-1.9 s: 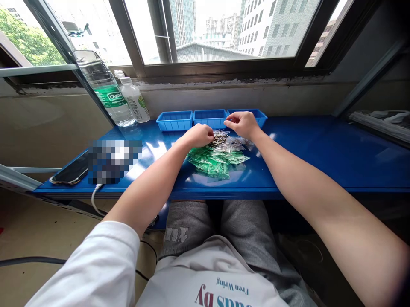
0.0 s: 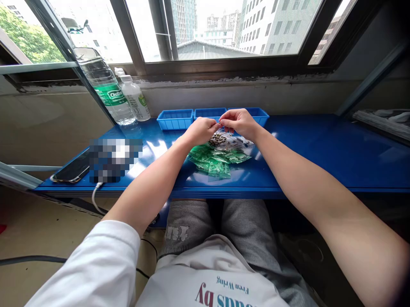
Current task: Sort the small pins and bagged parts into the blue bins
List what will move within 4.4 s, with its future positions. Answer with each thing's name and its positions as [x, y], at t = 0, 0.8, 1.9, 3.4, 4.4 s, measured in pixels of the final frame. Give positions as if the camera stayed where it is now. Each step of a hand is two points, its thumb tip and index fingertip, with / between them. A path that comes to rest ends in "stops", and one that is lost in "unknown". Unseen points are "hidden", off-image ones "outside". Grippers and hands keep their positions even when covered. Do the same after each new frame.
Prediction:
small metal pin: [219, 124] [219, 125] [247, 116] hidden hidden
left hand: [220, 124]/[215, 135] [216, 127]/[217, 129] [216, 136]/[216, 136] [214, 137]/[214, 140] [215, 127]/[215, 129]
right hand: [216, 124]/[220, 123] [217, 127]/[222, 126] [250, 115]/[247, 115] [222, 137]/[220, 139] [217, 122]/[227, 131]

